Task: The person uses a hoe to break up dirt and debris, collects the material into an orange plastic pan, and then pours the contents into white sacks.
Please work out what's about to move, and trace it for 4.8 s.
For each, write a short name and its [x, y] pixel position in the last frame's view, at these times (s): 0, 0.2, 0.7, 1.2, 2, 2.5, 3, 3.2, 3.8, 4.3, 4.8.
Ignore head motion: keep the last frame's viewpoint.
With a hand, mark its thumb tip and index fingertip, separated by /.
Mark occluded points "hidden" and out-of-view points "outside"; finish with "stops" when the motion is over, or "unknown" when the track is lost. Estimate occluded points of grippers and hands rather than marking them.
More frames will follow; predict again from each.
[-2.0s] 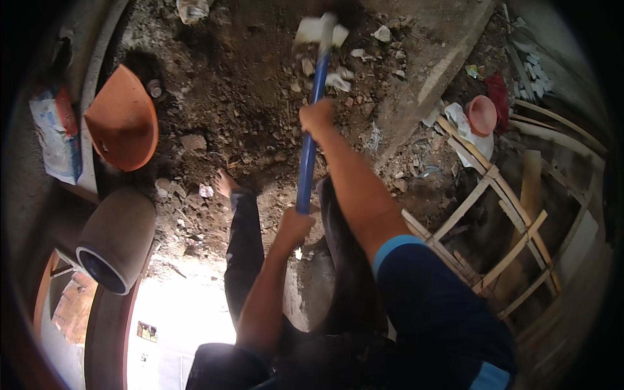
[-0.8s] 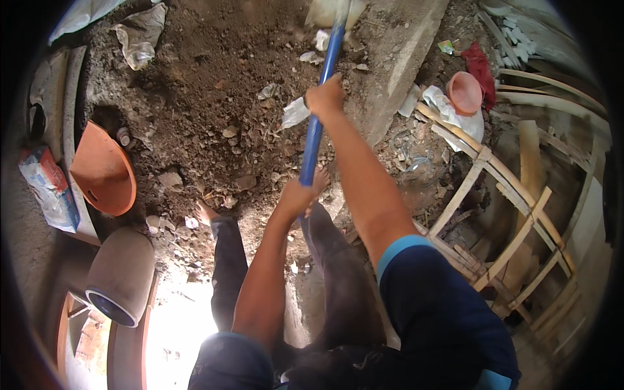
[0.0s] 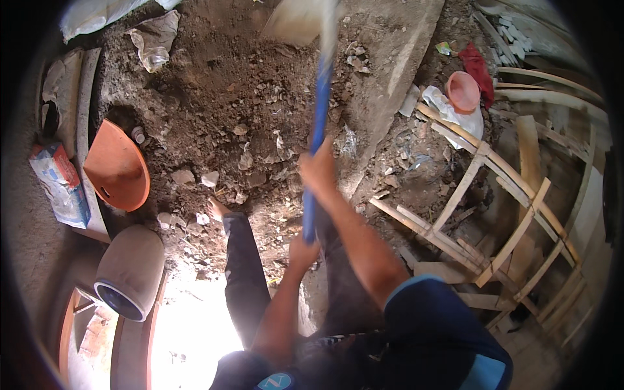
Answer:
hoe with blue handle: [321, 102] [349, 75] [304, 160] [323, 148] [272, 105] [291, 168] [314, 121] [297, 182] [315, 144] [325, 106] [317, 106]
left hand: [316, 241]/[308, 234] [328, 192]/[323, 185] [318, 293]/[311, 286] [321, 263]/[315, 264] [311, 214]/[309, 217] [312, 298]/[306, 291] [314, 241]/[306, 238] [315, 300]/[307, 295] [325, 263]/[320, 263] [321, 221]/[314, 218] [329, 227]/[325, 226]
right hand: [305, 155]/[318, 145] [333, 96]/[345, 91] [300, 221]/[310, 211] [313, 183]/[324, 174] [280, 128]/[291, 117] [287, 224]/[297, 212] [303, 158]/[310, 152] [294, 226]/[304, 214] [310, 178]/[319, 167] [306, 138]/[319, 129] [313, 130]/[319, 126]

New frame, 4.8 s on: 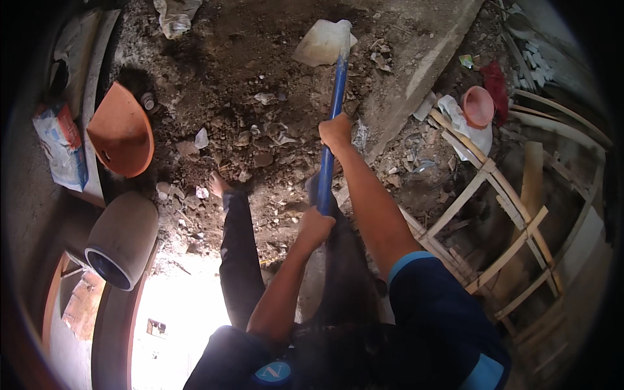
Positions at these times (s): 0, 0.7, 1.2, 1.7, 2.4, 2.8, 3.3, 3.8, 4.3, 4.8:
hoe with blue handle: [337, 97] [311, 85] [313, 97] [307, 97] [286, 79] [330, 148] [419, 81] [346, 125] [304, 181] [361, 160]
left hand: [331, 218]/[327, 216] [325, 210]/[321, 203] [314, 240]/[307, 240] [340, 215]/[334, 214] [287, 201]/[274, 189] [304, 291]/[294, 283] [380, 156]/[370, 151] [303, 245]/[295, 242] [280, 306]/[273, 299] [287, 246]/[280, 236]
right hand: [329, 120]/[335, 117] [297, 103]/[300, 102] [292, 147]/[305, 145] [304, 118]/[308, 113] [273, 86]/[277, 85] [307, 202]/[312, 195] [402, 73]/[401, 76] [326, 140]/[329, 142] [282, 217]/[294, 211] [343, 159]/[341, 159]

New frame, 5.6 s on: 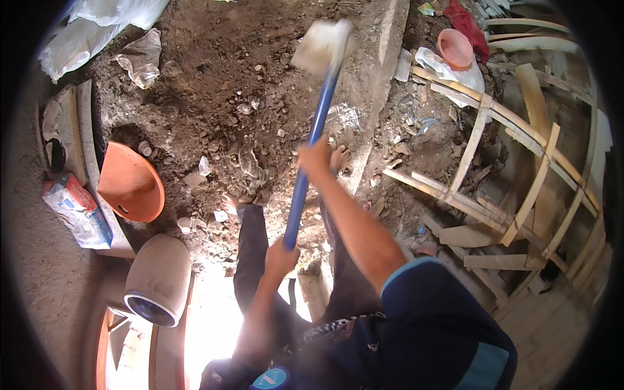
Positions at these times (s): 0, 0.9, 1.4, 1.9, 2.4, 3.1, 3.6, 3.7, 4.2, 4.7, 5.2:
hoe with blue handle: [321, 115] [290, 182] [274, 115] [279, 182] [280, 143] [272, 158] [263, 192] [264, 212] [274, 103] [242, 200] [281, 194]
left hand: [296, 250]/[289, 243] [319, 304]/[312, 301] [304, 225]/[300, 225] [310, 302]/[305, 296] [297, 254]/[293, 249] [290, 287]/[281, 283] [291, 304]/[286, 301] [290, 327]/[286, 324] [298, 220]/[292, 212] [294, 303]/[292, 302] [300, 317]/[291, 314]
right hand: [298, 147]/[313, 142] [289, 222]/[297, 211] [276, 135]/[282, 129] [279, 222]/[286, 210] [275, 163]/[283, 157] [263, 198]/[272, 187] [265, 218]/[271, 210] [264, 244]/[271, 235] [269, 123]/[273, 117] [251, 220]/[257, 209] [271, 235]/[280, 222]

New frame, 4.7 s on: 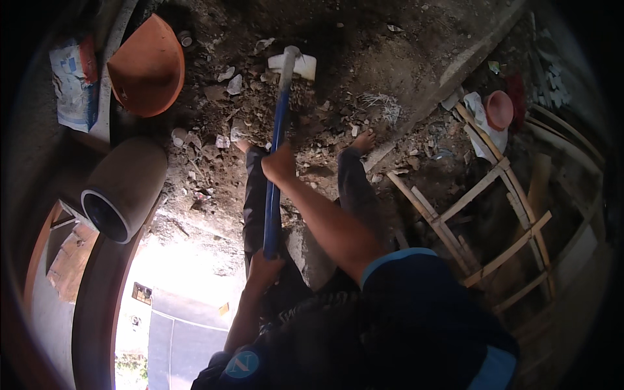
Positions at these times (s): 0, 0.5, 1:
hoe with blue handle: [279, 132] [326, 145] [333, 130]
left hand: [283, 259]/[279, 257] [285, 277]/[273, 270] [311, 243]/[303, 240]
right hand: [276, 156]/[286, 148] [296, 180]/[308, 172] [319, 149]/[324, 148]

